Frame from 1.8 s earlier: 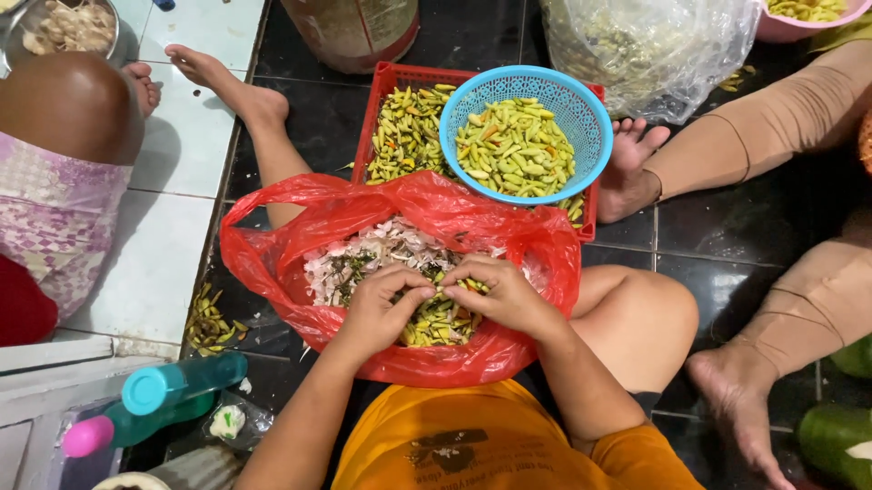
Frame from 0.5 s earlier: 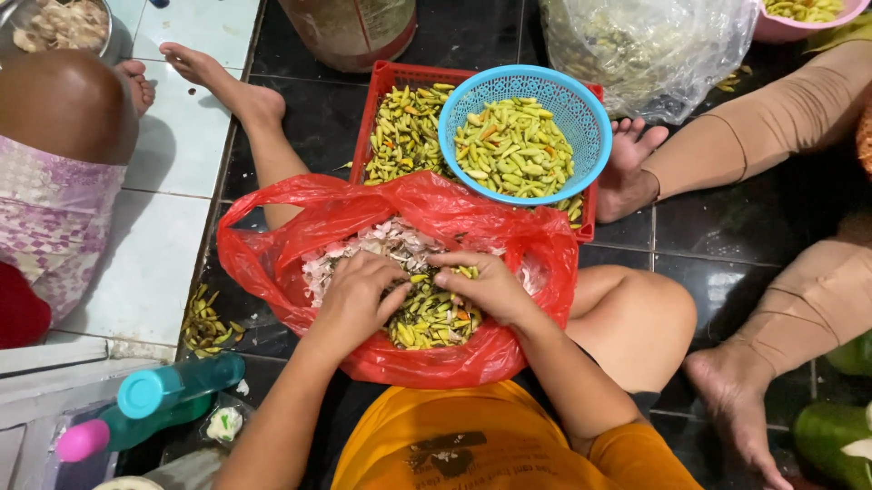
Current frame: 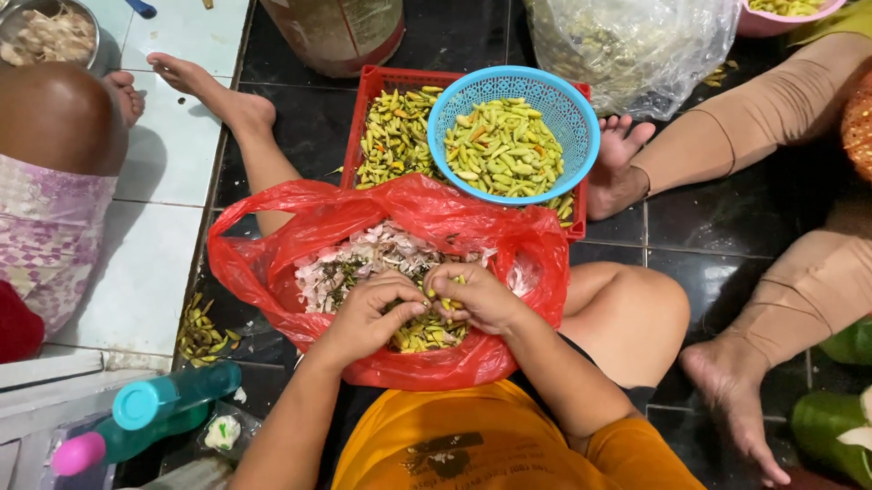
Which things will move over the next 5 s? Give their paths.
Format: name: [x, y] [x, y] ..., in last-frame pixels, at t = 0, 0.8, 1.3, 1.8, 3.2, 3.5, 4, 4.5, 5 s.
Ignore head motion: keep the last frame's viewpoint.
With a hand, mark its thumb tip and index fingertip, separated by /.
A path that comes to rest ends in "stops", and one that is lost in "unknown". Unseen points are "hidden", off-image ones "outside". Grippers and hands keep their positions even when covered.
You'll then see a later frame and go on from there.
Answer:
handful of green chilies: [447, 293] [512, 138] hidden hidden hidden hidden hidden hidden hidden
handful of green chilies: hidden hidden hidden [419, 286] [423, 284] [462, 273] [465, 259] [451, 267] [438, 275]
left hand: [421, 306]/[423, 308] [406, 317]/[406, 310] [414, 326]/[417, 306] [408, 291]/[399, 251] [406, 296]/[402, 293] [397, 290]/[399, 269] [406, 296]/[404, 288] [290, 315]/[267, 268] [250, 278]/[242, 274]
right hand: [435, 279]/[436, 292] [495, 114]/[496, 116] [515, 206]/[506, 185] [414, 313]/[415, 274] [418, 305]/[411, 273] [458, 257]/[448, 248] [455, 253]/[446, 250] [442, 307]/[447, 296] [428, 289]/[426, 279]

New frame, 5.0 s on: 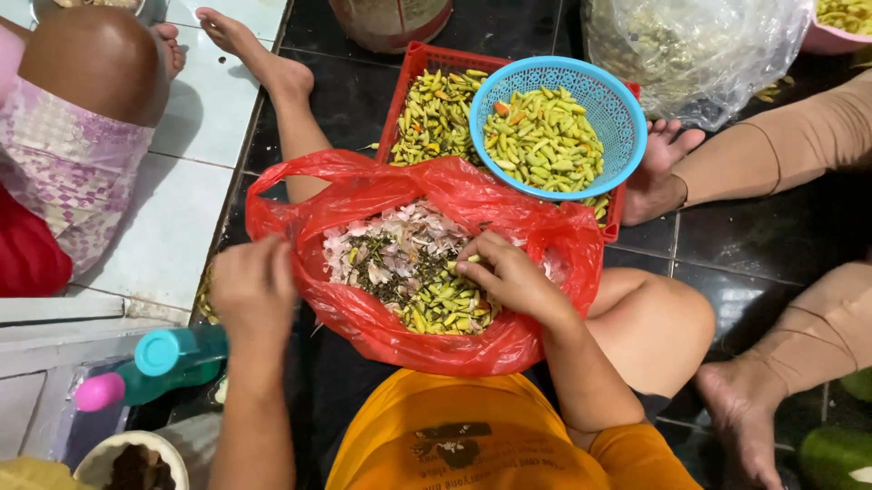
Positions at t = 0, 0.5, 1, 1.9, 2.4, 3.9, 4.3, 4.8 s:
handful of green chilies: [471, 259] [477, 253] [479, 251] [471, 260] [483, 259] [484, 260] [516, 239] [523, 237]
left hand: [287, 243]/[280, 238] [375, 258]/[371, 242] [436, 270]/[435, 257] [438, 256]/[445, 257] [439, 269]/[439, 272] [460, 272]/[453, 220] [462, 277]/[456, 271] [467, 279]/[458, 268]
right hand: [460, 272]/[459, 262] [472, 256]/[467, 249] [474, 266]/[473, 246] [475, 268]/[469, 251] [475, 262]/[469, 259] [467, 276]/[461, 255] [500, 247]/[501, 238] [508, 237]/[499, 227]

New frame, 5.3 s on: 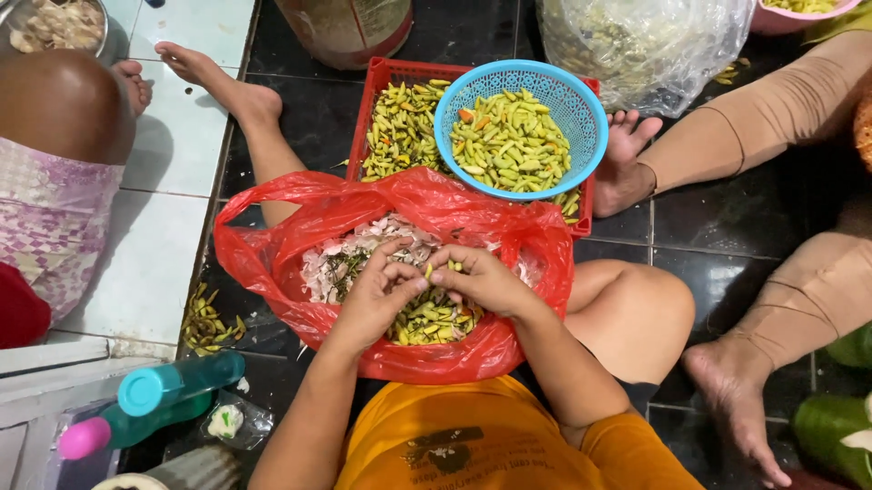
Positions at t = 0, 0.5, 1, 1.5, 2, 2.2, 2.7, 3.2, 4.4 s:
handful of green chilies: [441, 269] [445, 273] [488, 249] [501, 235] [456, 269] [449, 257] [441, 272] [478, 246] [443, 276]
left hand: [423, 285]/[410, 243] [429, 292]/[434, 299] [401, 277]/[407, 277] [458, 286]/[467, 267] [431, 278]/[430, 263] [423, 267]/[418, 250] [423, 290]/[430, 293] [419, 287]/[418, 282] [418, 291]/[421, 299]
right hand: [437, 279]/[429, 270] [449, 272]/[437, 271] [495, 234]/[486, 230] [511, 221]/[502, 209] [441, 282]/[436, 268] [439, 272]/[436, 259] [443, 261]/[443, 267] [480, 221]/[472, 225] [432, 288]/[429, 274]

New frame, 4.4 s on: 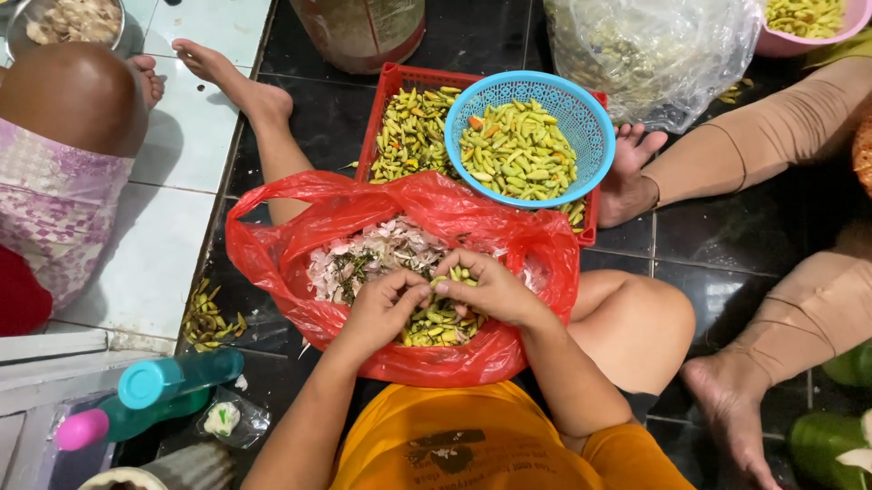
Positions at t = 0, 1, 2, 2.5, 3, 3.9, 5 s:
handful of green chilies: [454, 278] [483, 256] [446, 277] [473, 267] [494, 259] [462, 274] [477, 272]
left hand: [428, 292]/[431, 300] [416, 282]/[416, 274] [404, 268]/[403, 271] [393, 266]/[390, 260] [400, 264]/[381, 271] [432, 301]/[428, 290] [413, 285]/[420, 257]
right hand: [442, 290]/[439, 276] [487, 237]/[474, 234] [429, 297]/[430, 270] [463, 261]/[461, 256] [495, 234]/[471, 231] [455, 277]/[449, 269] [470, 254]/[463, 256]

